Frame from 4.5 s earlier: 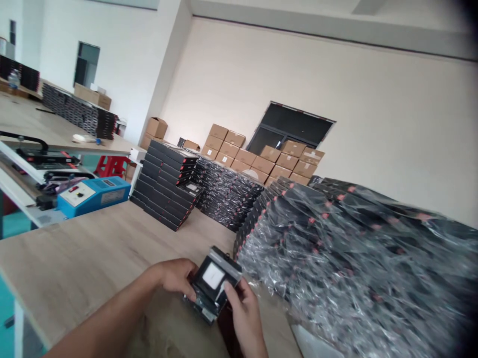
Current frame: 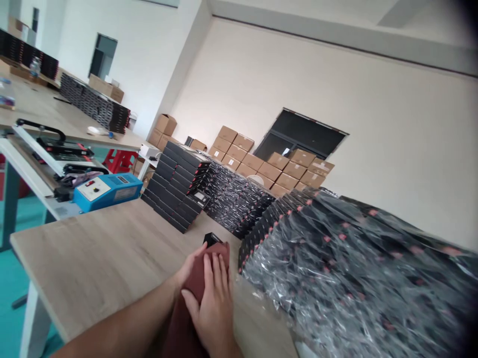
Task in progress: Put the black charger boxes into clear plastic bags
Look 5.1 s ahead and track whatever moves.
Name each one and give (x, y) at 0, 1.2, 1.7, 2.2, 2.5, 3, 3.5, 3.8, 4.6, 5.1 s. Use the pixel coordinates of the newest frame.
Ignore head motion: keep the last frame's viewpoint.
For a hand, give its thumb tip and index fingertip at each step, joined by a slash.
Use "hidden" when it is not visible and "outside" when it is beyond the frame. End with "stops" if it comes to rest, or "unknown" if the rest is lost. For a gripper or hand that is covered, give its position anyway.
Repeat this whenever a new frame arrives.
black charger box: (211, 244) (235, 352) (226, 349) (224, 346) (225, 350) (212, 337) (209, 334) (210, 314) (205, 346) (203, 330)
clear plastic bag: hidden outside outside outside (254, 306) (233, 297) (233, 294) (258, 299) (231, 295) (237, 287)
maroon cloth: (196, 298) outside stops
left hand: (209, 243)/(226, 255) (236, 319)/(243, 292) (227, 318)/(242, 304) (231, 313)/(236, 321) (240, 290)/(235, 325) (230, 306)/(225, 309) (229, 300)/(220, 305) (220, 287)/(222, 261) (219, 328)/(225, 301) (217, 302)/(220, 282)
right hand: (190, 283)/(208, 254) outside outside outside (260, 290)/(259, 299) (241, 296)/(241, 293) (239, 300)/(240, 294) (271, 299)/(267, 296) (236, 294)/(233, 291) (238, 295)/(233, 296)

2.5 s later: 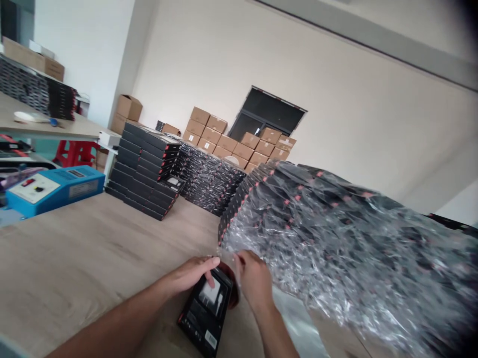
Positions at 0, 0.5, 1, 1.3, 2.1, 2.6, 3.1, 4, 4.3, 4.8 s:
black charger box: (207, 309) (197, 303) (194, 301) (193, 285) (188, 312) (187, 300) (185, 309) (189, 299) (190, 294) (192, 289)
clear plastic bag: (232, 268) (214, 266) (214, 263) (236, 262) (212, 264) (217, 257) (217, 258) (213, 254) (218, 255) (214, 255)
left hand: (218, 259)/(215, 288) (211, 274)/(207, 277) (209, 269)/(202, 275) (200, 260)/(201, 238) (201, 294)/(205, 271) (198, 273)/(201, 256) (197, 292)/(213, 270) (200, 273)/(201, 256) (199, 265)/(208, 253) (198, 259)/(206, 249)
right hand: (236, 254)/(236, 262) (220, 264)/(221, 261) (219, 267)/(220, 262) (246, 260)/(243, 258) (217, 263)/(214, 261) (217, 263)/(214, 265) (220, 262)/(217, 261) (221, 262)/(216, 262) (219, 263)/(214, 261) (225, 261)/(224, 271)

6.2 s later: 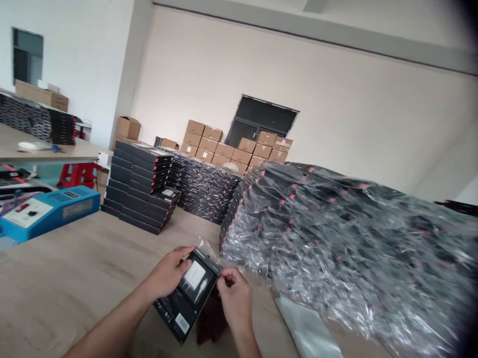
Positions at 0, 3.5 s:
maroon cloth: (212, 320) (196, 304)
right hand: (222, 275)/(220, 277) (177, 302)/(181, 285)

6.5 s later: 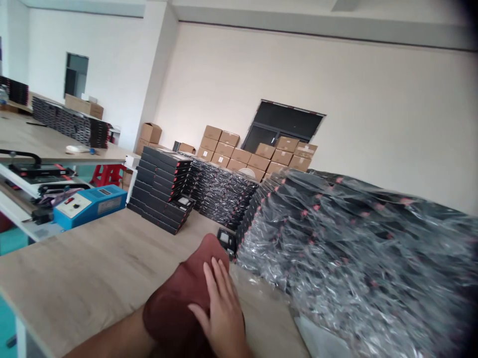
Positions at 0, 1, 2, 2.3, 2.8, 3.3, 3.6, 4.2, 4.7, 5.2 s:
black charger box: hidden (228, 346) (211, 332) (201, 335) (205, 320) (182, 281) (195, 298) (203, 322) (204, 307) (202, 329)
clear plastic bag: (317, 340) outside (240, 288) (226, 283) (233, 281) (236, 286) (235, 287) (237, 281) (259, 289) (243, 282)
maroon cloth: (187, 293) (231, 348) stops
left hand: (215, 262)/(226, 280) (228, 313)/(239, 283) (222, 273)/(222, 304) (220, 302)/(215, 303) (223, 289)/(208, 292) (200, 254)/(194, 263) (212, 262)/(207, 273) (218, 291)/(218, 293) (211, 278)/(213, 252) (211, 303)/(216, 280)
right hand: (211, 292)/(214, 269) (346, 355)/outside (256, 289)/(254, 298) (232, 283)/(230, 290) (240, 291)/(238, 295) (230, 294)/(227, 304) (237, 288)/(242, 300) (241, 287)/(244, 293) (289, 292)/(289, 289) (237, 286)/(233, 287)

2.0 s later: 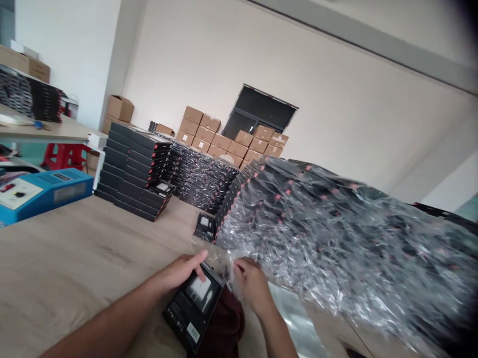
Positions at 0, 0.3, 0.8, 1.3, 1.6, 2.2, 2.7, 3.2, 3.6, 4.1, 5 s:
black charger box: (194, 306) (185, 310) (188, 297) (165, 265) (178, 280) (187, 299) (187, 286) (186, 305) (181, 301) (177, 306) (185, 296)
clear plastic bag: (223, 266) (210, 264) (216, 262) (219, 265) (218, 266) (220, 261) (239, 265) (226, 261) (225, 262) (226, 262) (226, 255)
left hand: (205, 254)/(204, 281) (202, 280)/(198, 281) (206, 268)/(191, 272) (183, 239)/(177, 248) (195, 245)/(190, 256) (201, 270)/(200, 272) (194, 260)/(196, 235) (195, 282)/(199, 261) (193, 278)/(199, 255) (188, 282)/(200, 247) (194, 265)/(205, 254)
right hand: (235, 264)/(233, 272) (214, 262)/(211, 268) (221, 268)/(219, 271) (212, 271)/(209, 280) (218, 266)/(223, 275) (223, 265)/(225, 269) (263, 264)/(263, 262) (219, 264)/(215, 265) (215, 270)/(212, 274) (219, 276)/(211, 279) (223, 266)/(224, 274)

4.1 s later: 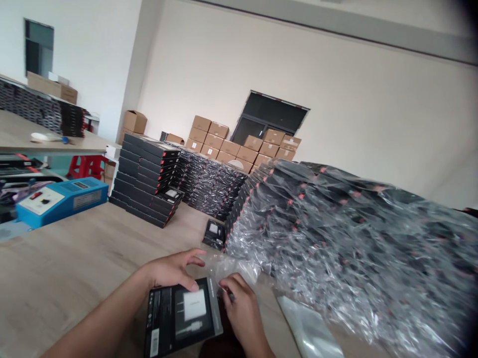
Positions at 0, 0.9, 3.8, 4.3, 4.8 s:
black charger box: (183, 317) (192, 307) (241, 275) (218, 250) (218, 224)
clear plastic bag: (233, 271) (234, 264) (225, 290) (208, 278) (217, 246)
maroon cloth: (222, 345) (222, 345) (222, 345) (222, 345) (247, 328)
left hand: (195, 292)/(207, 255) (201, 274)/(212, 263) (192, 303)/(198, 286) (210, 279)/(214, 249) (217, 233)/(212, 232)
right hand: (227, 287)/(219, 290) (231, 276)/(233, 285) (255, 268)/(254, 267) (217, 275)/(209, 277) (226, 282)/(220, 283)

